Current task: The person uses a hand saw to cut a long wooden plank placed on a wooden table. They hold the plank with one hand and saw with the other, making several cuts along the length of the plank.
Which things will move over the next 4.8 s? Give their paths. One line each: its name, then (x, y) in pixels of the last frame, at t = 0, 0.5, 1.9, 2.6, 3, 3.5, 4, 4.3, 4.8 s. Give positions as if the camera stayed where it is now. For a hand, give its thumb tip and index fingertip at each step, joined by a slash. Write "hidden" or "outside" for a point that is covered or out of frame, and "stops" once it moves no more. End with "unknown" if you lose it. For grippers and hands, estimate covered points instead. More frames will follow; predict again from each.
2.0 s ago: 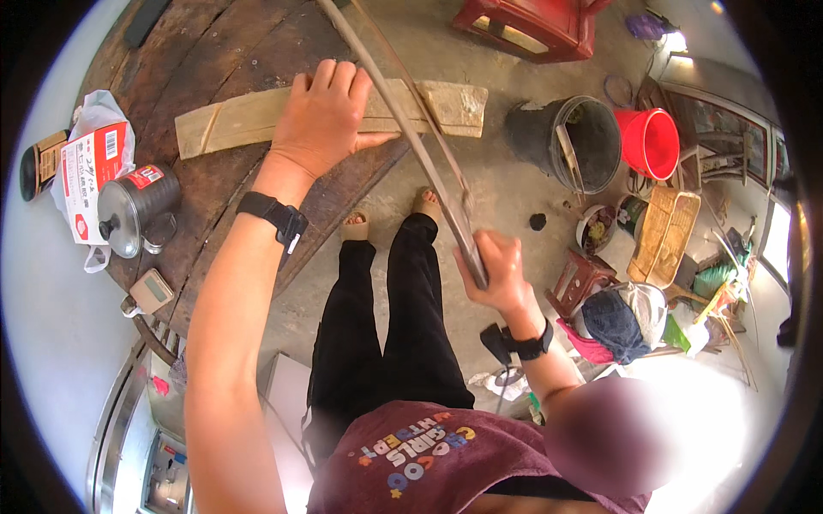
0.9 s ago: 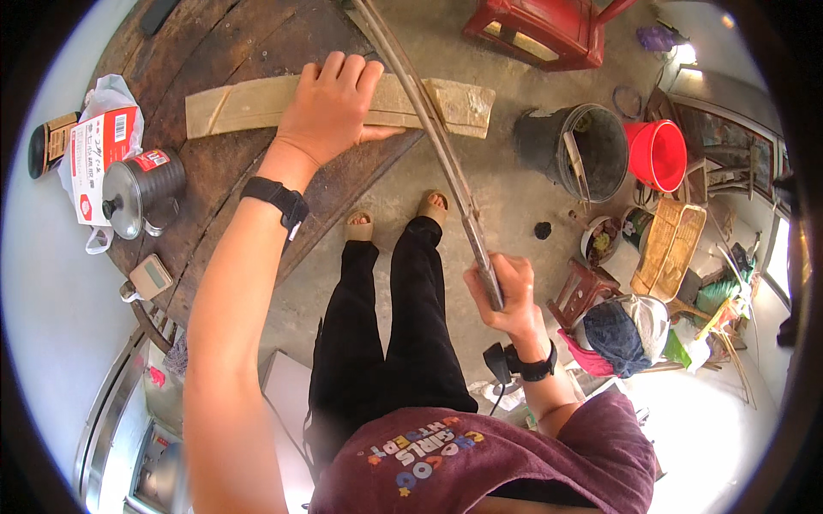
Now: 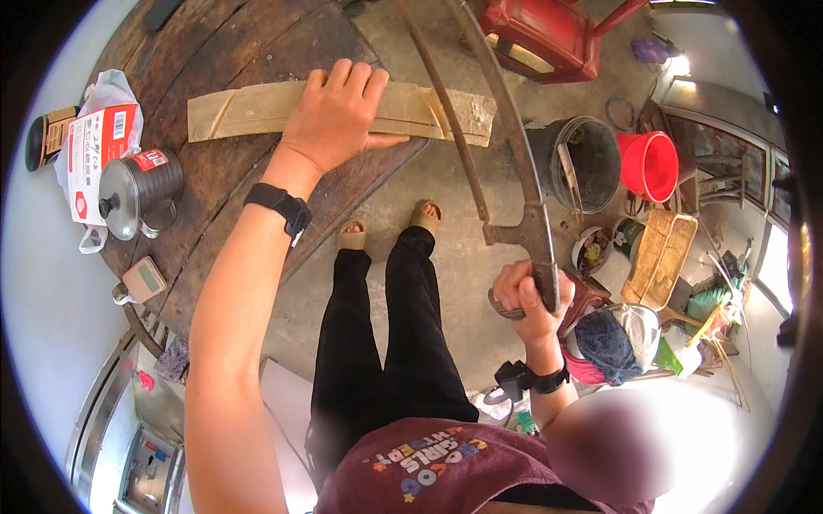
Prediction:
metal hacksaw: (495, 141) (487, 127) (459, 101) (408, 111) (412, 121) (412, 125) (442, 131) (412, 104) (434, 125)
left hand: (390, 135)/(373, 79) (391, 138)/(371, 80) (378, 145)/(369, 84) (373, 150)/(359, 93) (369, 141)/(359, 80) (377, 135)/(357, 82) (388, 135)/(368, 78) (381, 134)/(357, 82) (377, 134)/(353, 84)
right hand: (504, 285)/(509, 293) (501, 269)/(507, 274) (515, 216)/(505, 239) (457, 261)/(477, 260) (466, 273)/(484, 268) (464, 276)/(487, 274) (480, 281)/(501, 283) (466, 247)/(489, 249) (490, 269)/(511, 269)

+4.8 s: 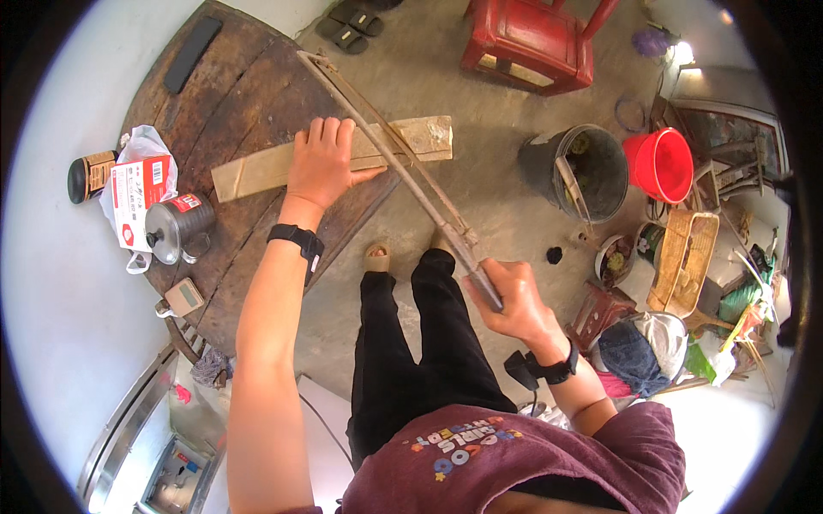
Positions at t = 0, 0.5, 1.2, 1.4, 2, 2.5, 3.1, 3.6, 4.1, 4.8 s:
metal hacksaw: (401, 164) (413, 143) (516, 137) (523, 119) (499, 111) (506, 115) (522, 90) (456, 85) (428, 108) (426, 117)
long wooden plank: (333, 154) (333, 156) (336, 161) (335, 160) (338, 163) (333, 176) (329, 168) (349, 185) stops
left hand: (370, 172)/(342, 132) (384, 170)/(355, 127) (375, 193)/(376, 140) (367, 192)/(367, 134) (328, 177)/(349, 143) (330, 182)/(354, 181) (367, 157)/(316, 115) (379, 180)/(376, 130) (396, 179)/(371, 131) (395, 175)/(371, 132)
right hand: (460, 284)/(480, 283) (468, 273)/(478, 283) (551, 255)/(551, 267) (564, 237)/(563, 249) (545, 231)/(541, 248) (547, 229)/(540, 249) (568, 212)/(562, 230) (518, 226)/(521, 243) (455, 228)/(458, 244) (424, 227)/(426, 244)

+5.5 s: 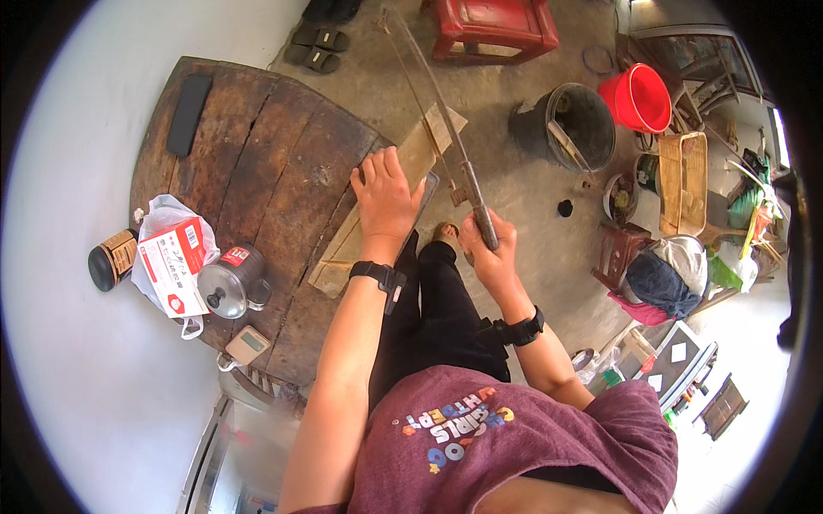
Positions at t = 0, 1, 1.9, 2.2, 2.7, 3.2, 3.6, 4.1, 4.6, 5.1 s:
metal hacksaw: (444, 126) (435, 148) (450, 185) (441, 159) (463, 148) (464, 178) (466, 175) (462, 146) (469, 154) (468, 170)
left hand: (421, 180)/(390, 148) (423, 180)/(387, 141) (419, 168)/(394, 133) (423, 172)/(397, 134) (435, 181)/(413, 140) (432, 174)/(411, 136) (435, 175)/(413, 136) (434, 175)/(409, 135) (438, 182)/(418, 138) (439, 179)/(417, 138)
right hand: (462, 222)/(464, 231) (452, 268)/(464, 270) (475, 297)/(483, 299) (459, 258)/(467, 260) (458, 234)/(459, 243) (456, 276)/(456, 281) (470, 284)/(474, 269) (460, 230)/(460, 234) (463, 248)/(464, 252) (459, 279)/(460, 282)

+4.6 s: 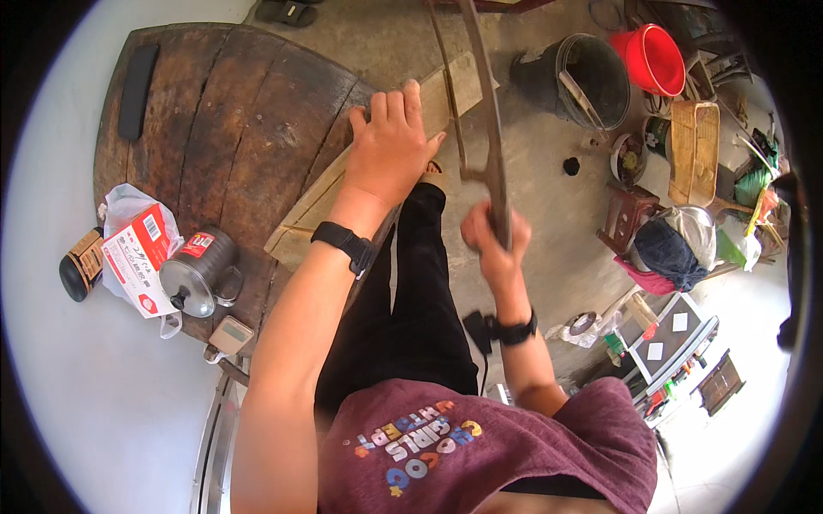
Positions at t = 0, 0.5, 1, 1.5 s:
metal hacksaw: (476, 100) (475, 121) (474, 122) (472, 135)
right hand: (470, 216)/(472, 222) (466, 254)/(467, 258) (465, 247)/(469, 249) (461, 267)/(468, 268)

